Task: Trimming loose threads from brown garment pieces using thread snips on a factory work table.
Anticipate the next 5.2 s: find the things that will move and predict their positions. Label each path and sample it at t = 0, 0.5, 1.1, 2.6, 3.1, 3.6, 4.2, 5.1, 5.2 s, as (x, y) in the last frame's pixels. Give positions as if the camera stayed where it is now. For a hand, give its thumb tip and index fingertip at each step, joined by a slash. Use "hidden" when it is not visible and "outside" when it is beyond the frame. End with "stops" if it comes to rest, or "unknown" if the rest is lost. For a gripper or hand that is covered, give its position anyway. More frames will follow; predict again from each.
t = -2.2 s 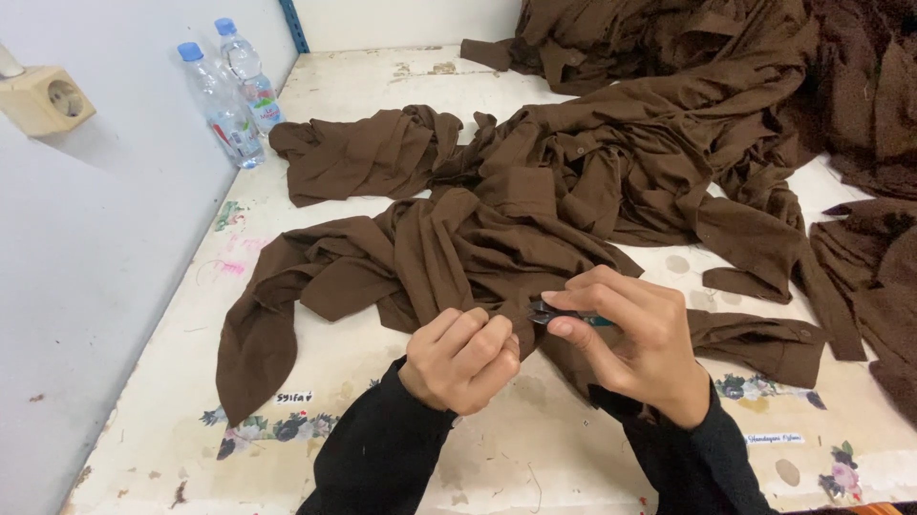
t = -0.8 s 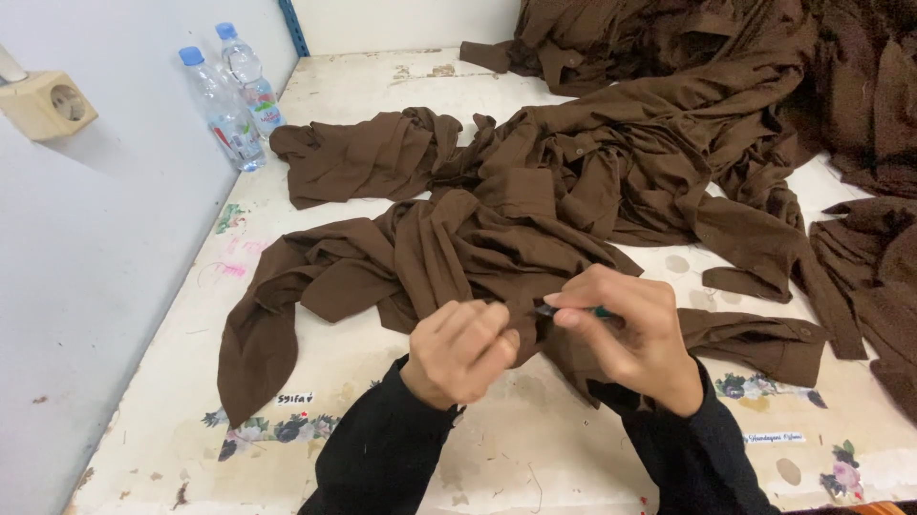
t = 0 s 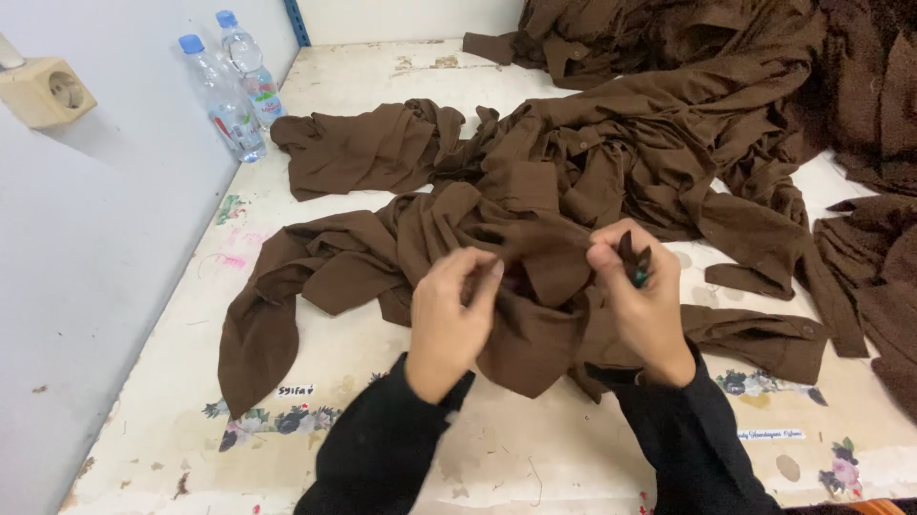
black and teal thread snips: (635, 262) (675, 273) (661, 266) (562, 340) (570, 331) (599, 330) (562, 382) (543, 365) (543, 356)
left hand: (499, 266)/(500, 268) (502, 268)/(526, 253) (500, 294)/(492, 258) (522, 349)/(505, 310) (521, 343)/(520, 320) (494, 332)/(508, 314) (514, 378)/(525, 363) (482, 340)/(506, 326) (453, 323)/(477, 292)
right hand: (591, 242)/(586, 258) (623, 237)/(616, 226) (618, 232)/(601, 224) (545, 318)/(529, 332) (536, 336)/(536, 323) (567, 306)/(565, 298) (528, 358)/(524, 349) (507, 359)/(510, 377) (501, 338)/(499, 356)

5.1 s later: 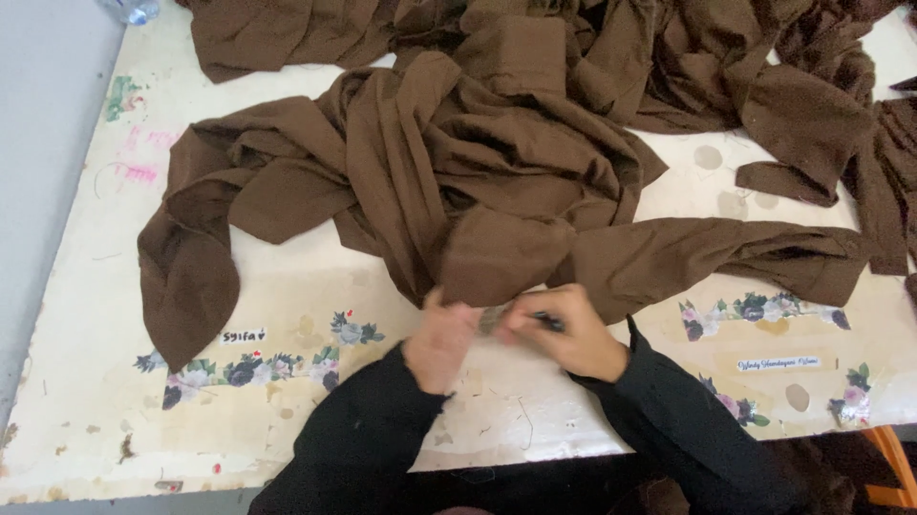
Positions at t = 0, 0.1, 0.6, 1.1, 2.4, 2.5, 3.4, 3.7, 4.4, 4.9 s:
black and teal thread snips: (546, 322) (543, 302) (569, 288) (597, 272) (557, 342) (568, 330) (531, 319) (535, 313) (540, 296) (555, 283)
left hand: (465, 296)/(497, 276) (426, 269)/(457, 225) (496, 325)/(480, 296) (436, 248)/(436, 232) (501, 316)/(518, 330) (509, 357)/(515, 359) (482, 292)/(492, 282) (501, 304)/(512, 295) (495, 288)/(494, 287) (491, 290)/(482, 294)
right hand: (498, 316)/(502, 336) (491, 284)/(486, 298) (613, 249)/(619, 247) (562, 246)/(557, 230) (530, 307)/(514, 294) (550, 318)/(535, 282) (491, 317)/(501, 279) (501, 299)/(523, 278) (525, 290)/(514, 277) (512, 283)/(512, 291)

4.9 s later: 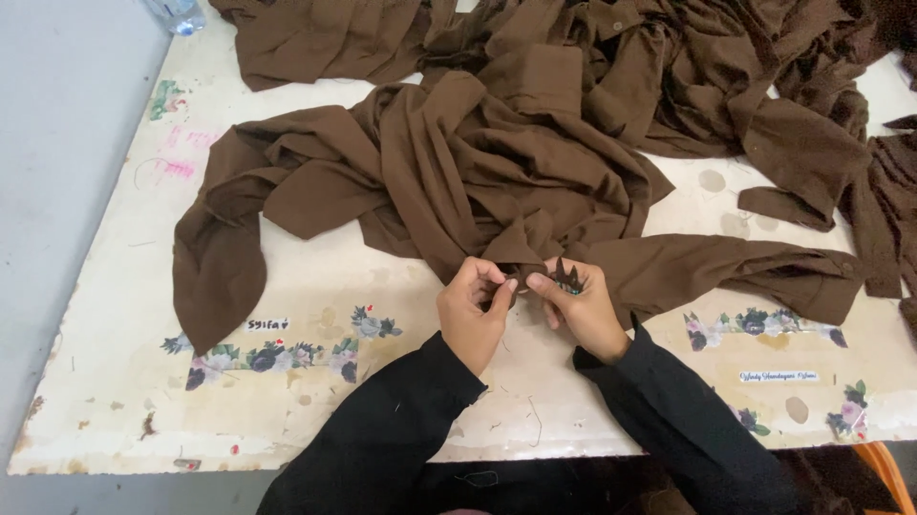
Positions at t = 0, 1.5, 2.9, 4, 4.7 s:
black and teal thread snips: (567, 279) (560, 316) (575, 347) (820, 276) (609, 291)
left hand: (508, 282)/(499, 284) (518, 293)/(507, 295) (507, 305)/(504, 250) (326, 242)/(221, 237) (324, 245)/(315, 239)
right hand: (527, 277)/(526, 285) (523, 297)/(514, 299) (536, 321)/(533, 308) (803, 263)/(850, 250) (601, 295)/(606, 265)

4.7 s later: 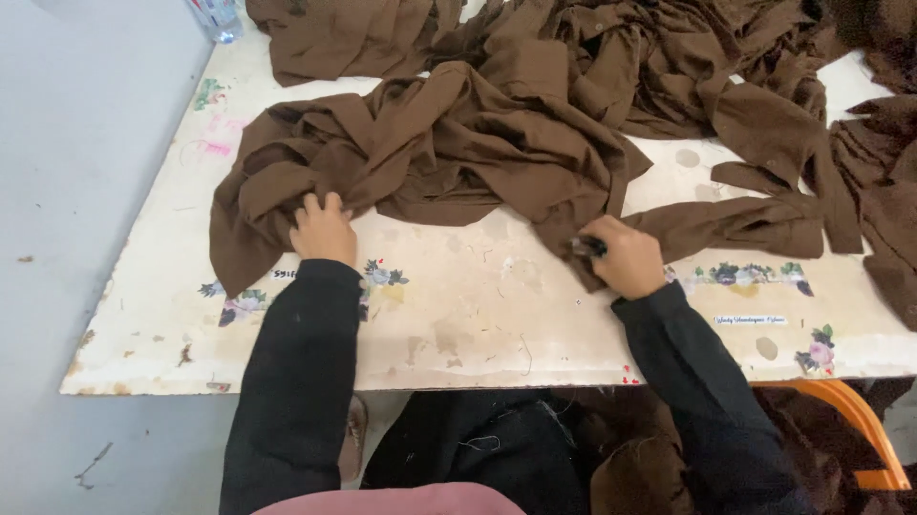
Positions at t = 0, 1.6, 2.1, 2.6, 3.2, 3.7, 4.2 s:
black and teal thread snips: (589, 248) (752, 285) (573, 224) (580, 183) (574, 190) (541, 214) (556, 219)
brown long-sleeved shirt: (466, 157) (437, 279) (451, 279) (466, 253) (457, 239) (441, 226) (441, 227)
left hand: (338, 210)/(330, 205) (44, 180)/(45, 193) (488, 243)/(472, 203) (460, 200)/(440, 179) (490, 217)/(488, 203) (498, 220)/(495, 205) (481, 201)/(481, 198)
right hand: (582, 251)/(586, 226) (713, 306)/(691, 278) (544, 219)/(563, 197) (551, 181)/(560, 177) (535, 189)/(532, 203) (502, 208)/(506, 194) (523, 206)/(523, 228)

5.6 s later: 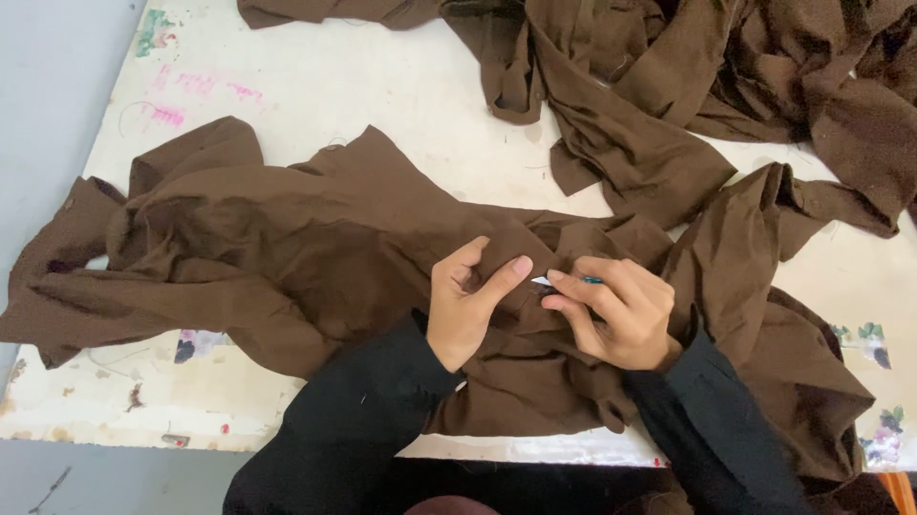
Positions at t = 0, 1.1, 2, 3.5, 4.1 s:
black and teal thread snips: (567, 282) (611, 287) (586, 288) (669, 263) (771, 221)
brown long-sleeved shirt: (458, 293) (465, 295) (467, 294) (466, 303) (490, 325)
left hand: (522, 265)/(518, 252) (528, 262)/(532, 269) (523, 270)/(518, 288) (551, 305)/(522, 264) (481, 251)/(456, 287)
right hand: (550, 292)/(550, 274) (560, 274)/(565, 270) (549, 284)/(551, 250) (617, 259)/(621, 265) (729, 193)/(725, 209)

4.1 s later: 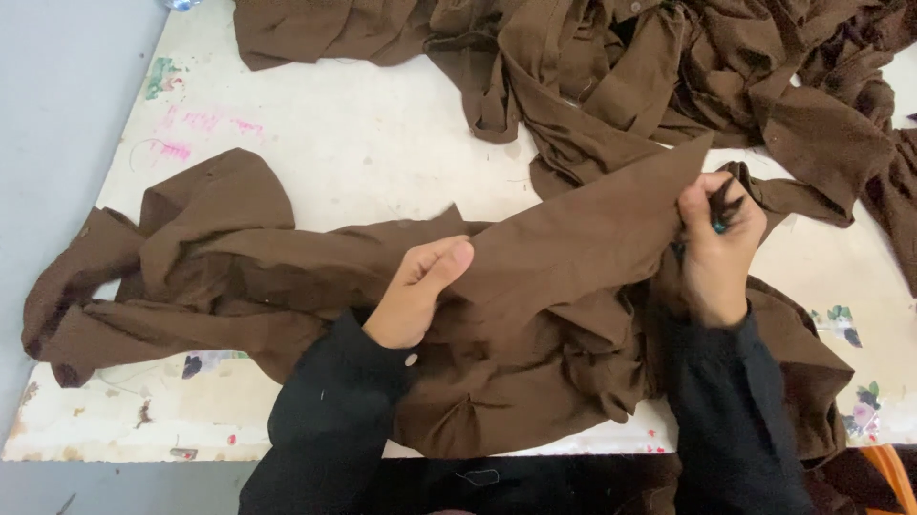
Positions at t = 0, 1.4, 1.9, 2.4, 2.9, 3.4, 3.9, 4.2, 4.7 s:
black and teal thread snips: (721, 207) (689, 248) (666, 244) (601, 279) (654, 221) (641, 204) (755, 194) (643, 274) (742, 223)
brown long-sleeved shirt: (480, 315) (483, 316) (477, 319) (464, 324) (458, 338) (481, 349) (511, 361) (524, 361) (528, 356)
left hand: (467, 244)/(447, 279) (438, 243)/(457, 247) (477, 275)/(493, 268) (477, 241)/(499, 236) (483, 259)/(475, 248) (577, 236)/(554, 244) (581, 238)/(563, 248) (577, 241)/(573, 252) (549, 211)/(550, 199)
right hand: (683, 186)/(681, 201) (650, 219)/(644, 244) (625, 210)/(629, 205) (561, 247)/(549, 232) (596, 211)/(606, 203) (558, 195)/(565, 149) (682, 131)/(698, 130) (565, 211)/(566, 216) (679, 244)/(695, 174)

